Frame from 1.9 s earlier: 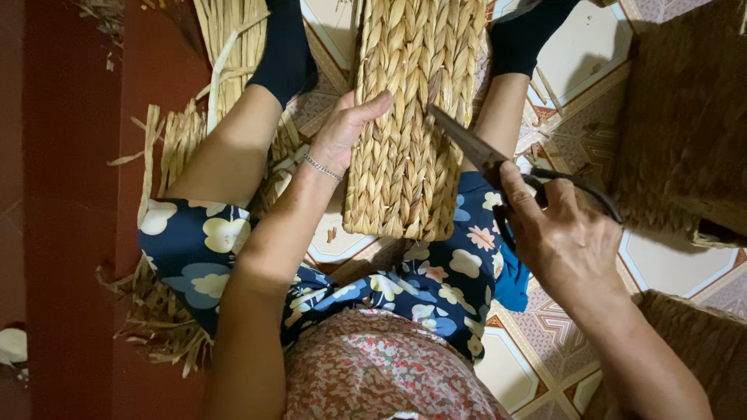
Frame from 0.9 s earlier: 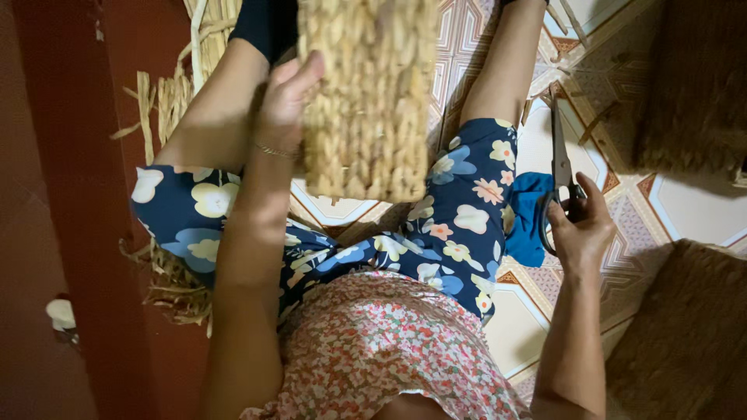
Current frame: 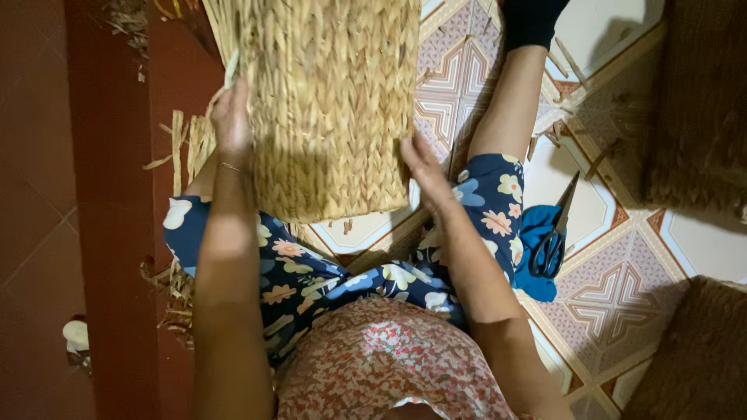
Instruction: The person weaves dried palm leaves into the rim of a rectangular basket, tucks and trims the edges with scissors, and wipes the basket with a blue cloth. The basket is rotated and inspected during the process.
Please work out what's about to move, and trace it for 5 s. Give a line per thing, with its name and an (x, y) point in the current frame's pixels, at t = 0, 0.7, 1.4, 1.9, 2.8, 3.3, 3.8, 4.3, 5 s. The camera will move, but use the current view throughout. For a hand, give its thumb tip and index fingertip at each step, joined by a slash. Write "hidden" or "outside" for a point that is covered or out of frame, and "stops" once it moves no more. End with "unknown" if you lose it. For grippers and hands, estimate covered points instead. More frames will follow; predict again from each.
rectangular woven basket: (330, 105) (397, 105) (399, 124) (391, 124) (433, 42) (439, 112) (431, 133) (502, 129) (505, 123)
left hand: (235, 82)/(244, 87) (321, 99)/(312, 90) (340, 107)/(314, 97) (328, 108)/(328, 99) (282, 85)/(300, 53) (303, 115)/(330, 89) (321, 181)/(316, 157) (436, 258)/(438, 240) (629, 168)/(608, 159)
right hand: (398, 141)/(411, 122) (470, 140)/(491, 118) (468, 124)/(475, 110) (468, 126)/(471, 112) (553, 155)/(550, 97) (576, 189)/(550, 128) (533, 207)/(544, 159) (613, 191)/(632, 163) (534, 263)/(561, 255)

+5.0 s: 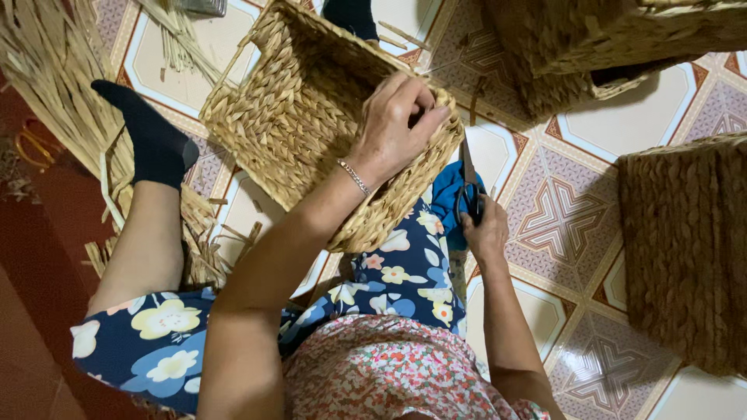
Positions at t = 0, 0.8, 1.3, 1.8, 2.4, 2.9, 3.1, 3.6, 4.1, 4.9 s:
rectangular woven basket: (327, 126) (322, 135) (322, 135) (322, 135) (325, 138) (318, 147) (303, 137) (226, 160) (230, 129) (243, 122)
black-handled scissors: (469, 187) (471, 184) (472, 186) (469, 193) (493, 202) (509, 221) stops
blue cloth: (453, 201) (453, 201) (453, 201) (453, 201) (453, 201) (453, 201) (449, 204) (364, 130) (141, 286) (187, 217)
left hand: (442, 110)/(424, 111) (321, 103)/(317, 101) (135, 98)/(137, 94) (304, 65)/(309, 71) (360, 31)/(356, 57) (361, 249)/(340, 233) (307, 209)/(300, 207) (170, 163)/(179, 193) (155, 156)/(176, 181) (149, 155)/(171, 183)
right hand: (464, 217)/(480, 198) (471, 205)/(485, 192) (466, 200)/(484, 180) (466, 199)/(476, 184) (499, 200)/(506, 190) (449, 225)/(475, 195) (447, 225)/(453, 196) (428, 142)/(441, 91) (275, 228)/(248, 228) (310, 178)/(278, 169)

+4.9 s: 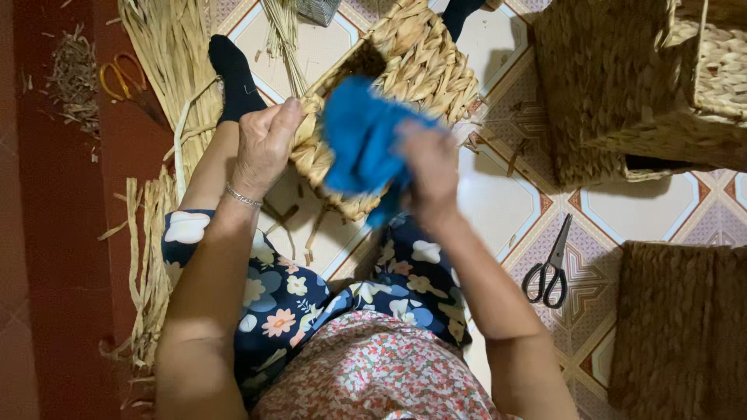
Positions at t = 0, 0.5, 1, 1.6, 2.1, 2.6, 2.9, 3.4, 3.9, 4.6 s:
rectangular woven basket: (397, 93) (385, 93) (367, 135) (345, 146) (367, 126) (366, 96) (371, 84) (349, 78) (380, 114) (341, 165)
blue cloth: (364, 142) (333, 198) (438, 62) (410, 65) (312, 202) (372, 148) (358, 166) (315, 163) (478, 31) (401, 122)
left hand: (291, 101)/(288, 133) (279, 99)/(283, 131) (290, 119)/(299, 139) (313, 132)/(304, 161) (322, 145)/(318, 158) (285, 92)/(293, 105) (270, 86)/(274, 110) (243, 69)/(250, 92) (284, 122)/(292, 130) (294, 84)/(270, 128)
right hand: (414, 163)/(400, 143) (337, 243)/(332, 232) (457, 94)/(466, 64) (447, 76)/(440, 54) (361, 239)/(359, 219) (390, 191)/(385, 177) (391, 182)/(381, 161) (329, 206)/(321, 194) (485, 71)/(493, 40) (393, 138)/(408, 138)

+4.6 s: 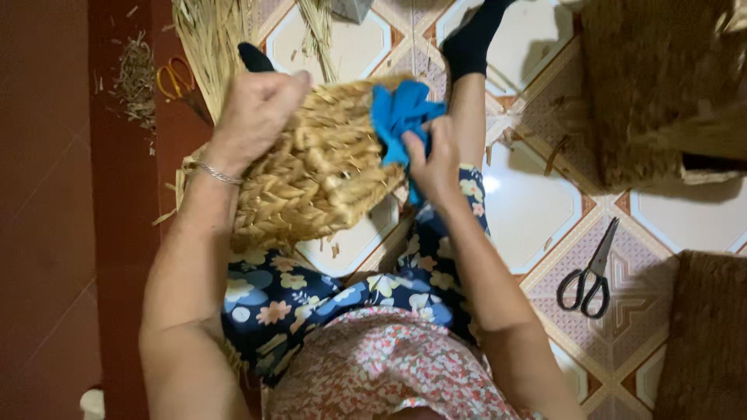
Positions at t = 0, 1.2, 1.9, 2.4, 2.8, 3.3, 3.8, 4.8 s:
rectangular woven basket: (327, 163) (363, 118) (340, 158) (356, 120) (343, 150) (352, 151) (355, 147) (348, 134)
blue cloth: (403, 119) (328, 204) (385, 52) (315, 177) (397, 82) (392, 79) (392, 87) (334, 214)
left hand: (302, 80)/(279, 123) (270, 175)/(282, 193) (264, 176)/(278, 197) (269, 174)/(278, 196) (292, 142)/(298, 155) (318, 134)/(313, 142) (325, 133)/(323, 133) (257, 181)/(269, 194)
right hand: (409, 134)/(424, 134) (311, 234)/(303, 229) (388, 81)/(382, 53) (343, 202)/(324, 192) (419, 107)/(407, 85) (402, 111)/(402, 66) (406, 111)/(397, 85) (346, 233)/(330, 223)

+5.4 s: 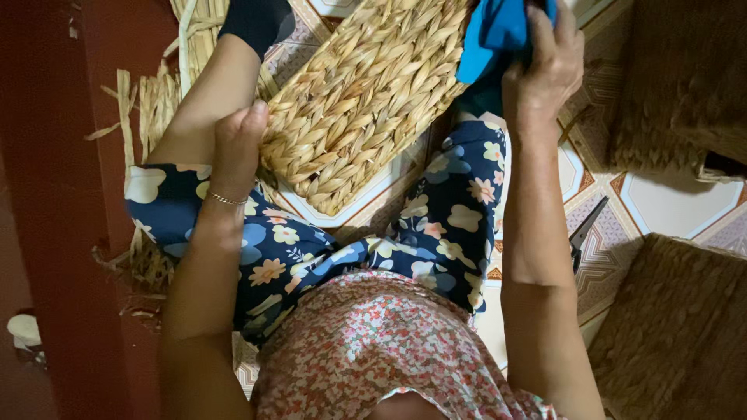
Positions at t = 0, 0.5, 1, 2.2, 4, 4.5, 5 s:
rectangular woven basket: (373, 93) (393, 72) (370, 114) (416, 67) (392, 86) (381, 85) (373, 96)
blue cloth: (500, 35) (339, 180) (425, 29) (354, 128) (364, 165) (405, 121) (483, 34)
left hand: (261, 105)/(270, 131) (268, 107)/(271, 135) (265, 111)/(290, 121) (273, 113)/(287, 139) (262, 105)/(265, 137) stops
right hand: (525, 55)/(522, 23) (374, 199)/(359, 186) (430, 59)/(434, 18) (343, 154)/(335, 146) (381, 179)/(382, 170) (410, 155)/(404, 141) (505, 48)/(508, 19)

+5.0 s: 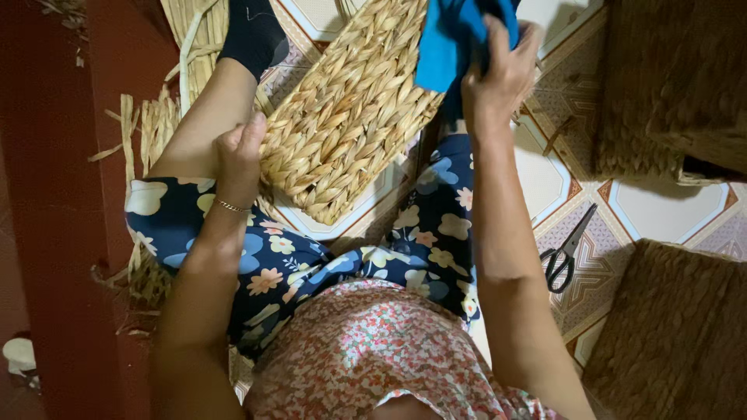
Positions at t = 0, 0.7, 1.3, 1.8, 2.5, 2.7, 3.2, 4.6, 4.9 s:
rectangular woven basket: (362, 105) (363, 100) (363, 95) (392, 79) (410, 89) (408, 87) (403, 91) (390, 94) (389, 94)
blue cloth: (461, 41) (441, 67) (473, 62) (523, 85) (499, 119) (514, 103) (550, 128) stops
left hand: (259, 117)/(264, 149) (258, 114)/(268, 140) (365, 137)/(360, 140) (422, 120)/(419, 113) (442, 118)/(449, 116) (437, 113)/(434, 118) (424, 108)/(432, 100) (407, 127)/(421, 112) (403, 127)/(417, 114)
right hand: (484, 53)/(484, 26) (467, 72)/(462, 54) (505, 32)/(517, 7) (585, 60)/(581, 44) (506, 114)/(528, 93) (496, 115)/(523, 94) (428, 128)/(447, 117) (421, 127)/(442, 118) (424, 123)/(469, 92)

